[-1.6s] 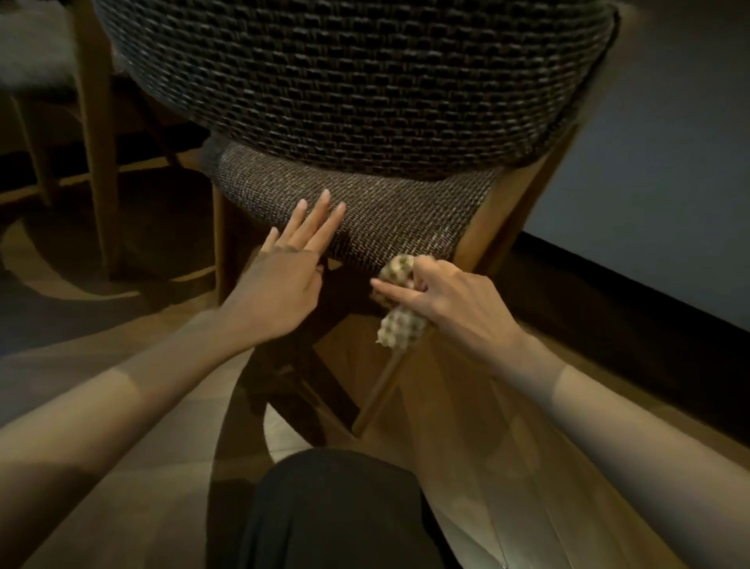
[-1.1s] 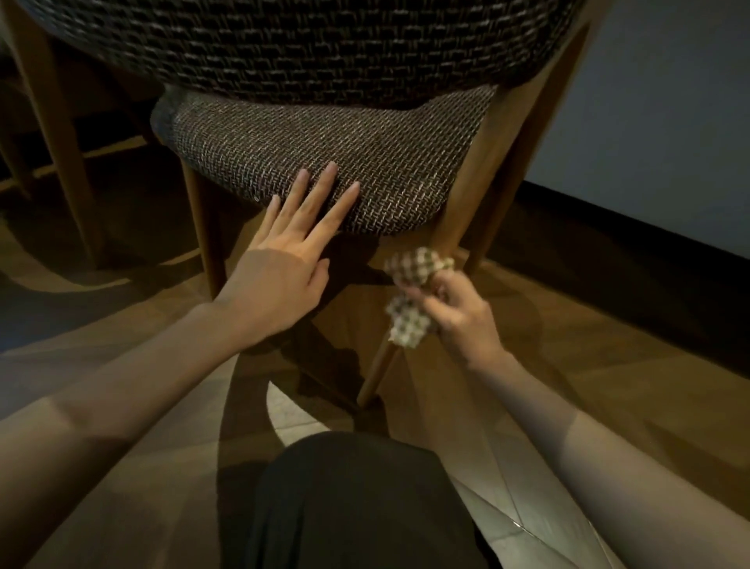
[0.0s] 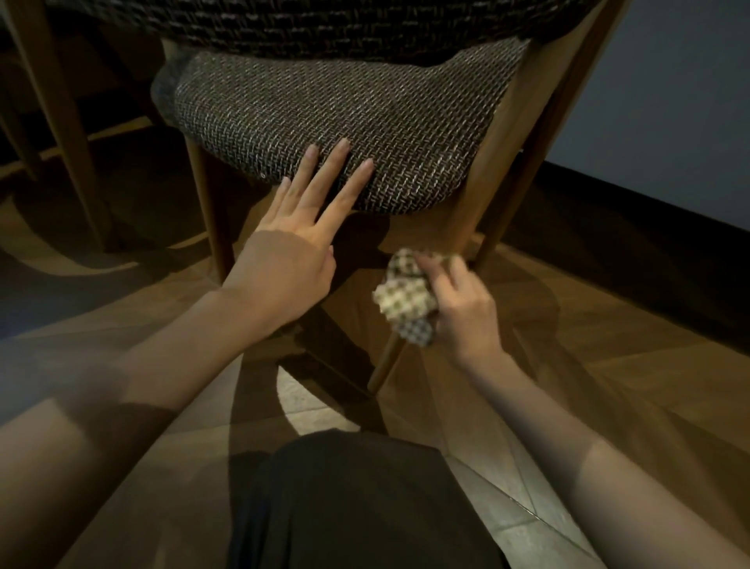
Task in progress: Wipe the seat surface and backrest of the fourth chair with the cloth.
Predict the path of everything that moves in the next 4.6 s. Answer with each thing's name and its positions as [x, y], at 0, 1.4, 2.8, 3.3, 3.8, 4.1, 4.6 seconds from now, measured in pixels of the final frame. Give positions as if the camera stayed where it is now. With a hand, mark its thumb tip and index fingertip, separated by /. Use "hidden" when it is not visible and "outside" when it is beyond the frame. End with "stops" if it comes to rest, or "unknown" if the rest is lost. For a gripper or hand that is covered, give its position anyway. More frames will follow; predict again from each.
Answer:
green checkered cloth: [408, 297] [153, 265] outside outside outside outside outside
left hand: [326, 244]/[361, 159] [110, 223]/[114, 211] outside outside outside outside outside
right hand: [418, 294]/[424, 257] [155, 293]/[153, 257] outside outside outside outside outside

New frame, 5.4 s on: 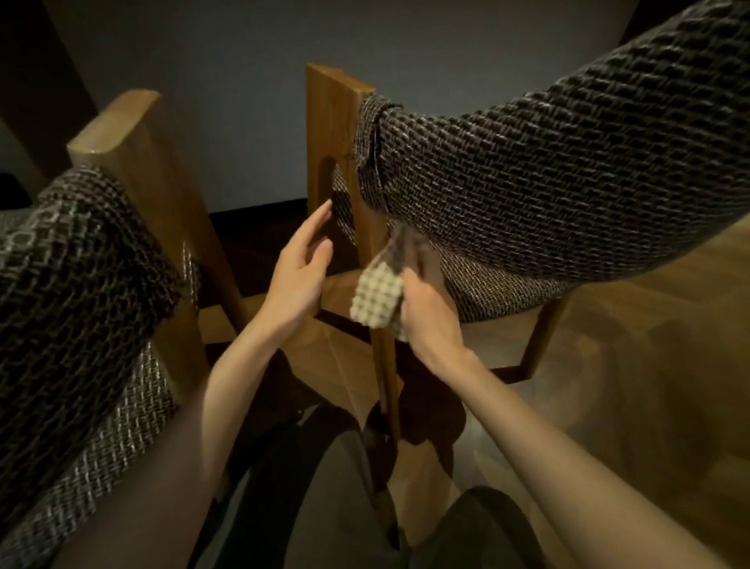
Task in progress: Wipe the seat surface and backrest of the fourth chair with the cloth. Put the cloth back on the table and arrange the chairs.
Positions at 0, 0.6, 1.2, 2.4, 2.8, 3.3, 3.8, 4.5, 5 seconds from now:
green checkered cloth: [381, 290] [370, 338] [363, 299] [371, 367] [379, 407] [382, 403] [374, 386] [378, 328] hidden
left hand: [329, 236]/[327, 196] [324, 247]/[322, 222] [310, 240]/[310, 213] [380, 307]/[368, 271] [381, 313]/[368, 270] [369, 301]/[367, 273] [369, 308]/[364, 273] [363, 304]/[360, 295] unknown
right hand: [402, 282]/[395, 262] [374, 363]/[368, 342] [382, 321]/[374, 290] [384, 368]/[399, 330] [388, 407]/[391, 389] [391, 393]/[390, 380] [389, 377]/[392, 357] [386, 335]/[390, 304] unknown

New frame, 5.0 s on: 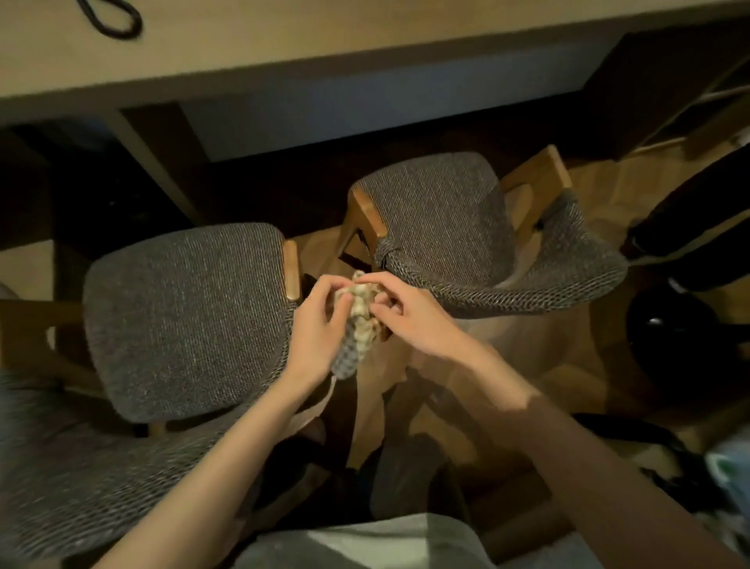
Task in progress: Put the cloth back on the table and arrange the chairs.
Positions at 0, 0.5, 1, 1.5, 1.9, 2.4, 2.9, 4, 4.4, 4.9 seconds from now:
green checkered cloth: [357, 319] [466, 231] [495, 162] [442, 39] outside [401, 30] [399, 16] stops
wooden chair with gray woven upholstery: [451, 229] [451, 229] [451, 229] [451, 229] [451, 229] [451, 229] [451, 229] [447, 237] [431, 205] [419, 167]
left hand: [349, 293]/[356, 288] [486, 203]/[481, 190] [496, 99]/[492, 100] outside outside outside [445, 9]/outside [538, 279]/[530, 288] [498, 220]/[489, 235] [483, 156]/[471, 171]
right hand: [373, 302]/[356, 285] [516, 213]/[532, 210] [604, 79]/[583, 87] outside outside outside [484, 17]/[473, 8] [587, 260]/[572, 274] [548, 209]/[539, 229] [517, 145]/[519, 164]

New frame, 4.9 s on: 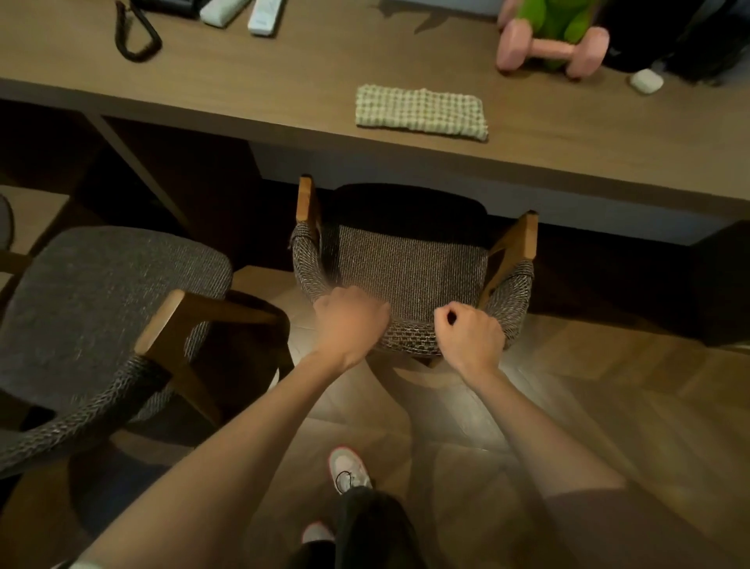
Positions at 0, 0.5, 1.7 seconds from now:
left hand: [386, 300]/[385, 307] [190, 304]/[204, 270] outside
right hand: [446, 303]/[444, 326] [296, 276]/[290, 266] outside

